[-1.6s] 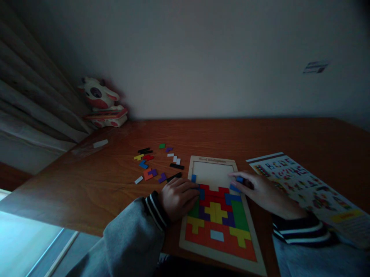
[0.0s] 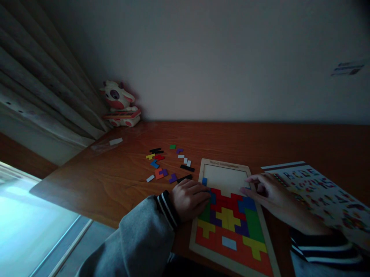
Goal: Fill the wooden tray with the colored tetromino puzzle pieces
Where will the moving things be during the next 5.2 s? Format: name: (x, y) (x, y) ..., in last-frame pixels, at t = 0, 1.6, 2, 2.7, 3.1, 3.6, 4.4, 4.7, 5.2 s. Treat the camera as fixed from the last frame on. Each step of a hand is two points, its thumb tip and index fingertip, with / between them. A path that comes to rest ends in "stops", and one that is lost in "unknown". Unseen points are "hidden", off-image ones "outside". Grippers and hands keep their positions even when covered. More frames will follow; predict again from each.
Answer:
black bar piece: (184, 178) (184, 178) (185, 182) (188, 179) (220, 186) (217, 187) stops
left hand: (209, 201)/(211, 197) (175, 177)/(177, 172) (185, 185)/(189, 180) (189, 180)/(195, 178) (221, 186)/(224, 186) (215, 196)/(219, 191) (207, 193)/(211, 188) (186, 186)/(189, 180) (183, 182)/(190, 178)
right hand: (243, 189)/(247, 185) (243, 182)/(244, 181) (242, 182)/(242, 177) (243, 180)/(243, 175) (239, 175)/(236, 173) (243, 176)/(239, 173) (239, 178)/(236, 176) stops

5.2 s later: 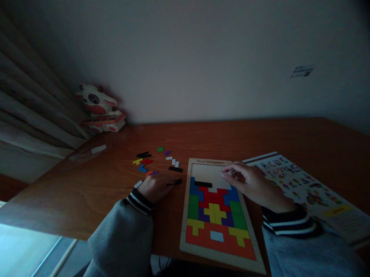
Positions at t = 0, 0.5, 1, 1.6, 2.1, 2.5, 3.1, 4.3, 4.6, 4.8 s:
black bar piece: (175, 182) (209, 182) (221, 182) (222, 186) stops
left hand: (172, 184)/(179, 180) (203, 187)/(210, 184) (209, 198)/(209, 190) (206, 198)/(206, 191) (184, 182)/(186, 179) (159, 178)/(161, 173) (161, 184)/(161, 175) (179, 165)/(180, 164) (183, 163)/(181, 159) (181, 161)/(181, 161)
right hand: (224, 175)/(221, 174) (215, 180)/(210, 177) (223, 180)/(221, 181) (223, 184)/(221, 185) (228, 176)/(225, 177) (229, 177)/(230, 175) (229, 177)/(230, 174) (228, 176)/(230, 170) stops

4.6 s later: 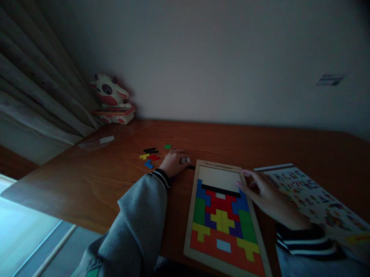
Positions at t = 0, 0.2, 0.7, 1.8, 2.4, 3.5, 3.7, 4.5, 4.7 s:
small white rectangular piece: (188, 160) (186, 160) (185, 160) (183, 160) hidden hidden (223, 195) stops
left hand: (190, 163)/(188, 159) (189, 161)/(188, 161) (189, 161)/(188, 161) (186, 161)/(188, 159) (193, 166)/(195, 160) (222, 208)/(226, 205) (224, 207)/(228, 200) (171, 175)/(174, 171) (154, 160)/(157, 157)

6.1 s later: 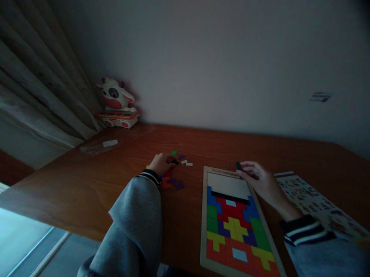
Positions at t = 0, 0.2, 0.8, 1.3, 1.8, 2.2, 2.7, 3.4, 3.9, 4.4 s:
black bar piece: (239, 167) (245, 174) (247, 184) (251, 190) stops
black bar piece: (173, 162) (179, 162) (185, 165) (200, 172) (214, 181) (222, 185) (222, 185) (215, 182) (210, 180) (210, 180)
black bar piece: (172, 160) (176, 160) (182, 162) (198, 165) (208, 173) (211, 173) (216, 174) (201, 177) (202, 181) (229, 198)
left hand: (174, 164)/(176, 160) (179, 166)/(182, 161) (185, 169)/(187, 165) (202, 168)/(202, 165) (214, 176)/(213, 173) (218, 183)/(228, 180) (220, 176)/(222, 172) (203, 179)/(204, 177) (203, 182)/(205, 181) (232, 201)/(230, 198)
right hand: (238, 171)/(240, 166) (244, 176)/(244, 171) (247, 183)/(243, 175) (250, 187)/(245, 172) (251, 185)/(249, 174) (252, 185)/(249, 175) (245, 184)/(239, 178) (216, 180)/(216, 177) (219, 177)/(215, 176) (237, 201)/(233, 198)

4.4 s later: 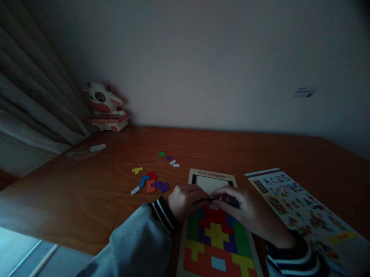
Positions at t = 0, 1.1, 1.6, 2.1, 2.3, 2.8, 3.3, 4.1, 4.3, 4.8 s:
black bar piece: (210, 199) (170, 176) stops
orange U-shaped piece: (150, 186) (150, 186) (150, 186) (149, 188) (149, 183) (198, 183) (202, 189) stops
left hand: (210, 202)/(211, 199) (158, 182)/(157, 175) (147, 189)/(152, 182) (149, 190)/(154, 181) (147, 184)/(153, 180) (195, 186)/(201, 184) (204, 204)/(204, 195) (168, 178)/(172, 172) (169, 179)/(172, 172) (172, 177)/(173, 174)
right hand: (215, 202)/(213, 199) (231, 194)/(227, 190) (233, 191)/(229, 188) (237, 190)/(233, 187) (237, 190)/(233, 186) (235, 190)/(230, 187) (234, 193)/(230, 189) (234, 195)/(229, 190) stops

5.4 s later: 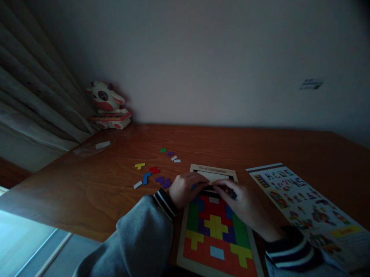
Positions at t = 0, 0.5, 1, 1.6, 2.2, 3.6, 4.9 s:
purple puzzle piece: (160, 180) (160, 180) (160, 180) (160, 180) hidden (223, 187) (217, 190)
left hand: (206, 185)/(209, 183) (196, 194)/(208, 190) (195, 193)/(206, 191) (196, 193)/(205, 191) (184, 190)/(190, 185) (212, 200)/(214, 190) (202, 192)/(207, 182)
right hand: (217, 188)/(213, 188) (211, 183)/(208, 185) (223, 174)/(220, 173) (220, 188)/(215, 187) (220, 186)/(217, 184) (223, 184)/(220, 182) (225, 181)/(219, 179)

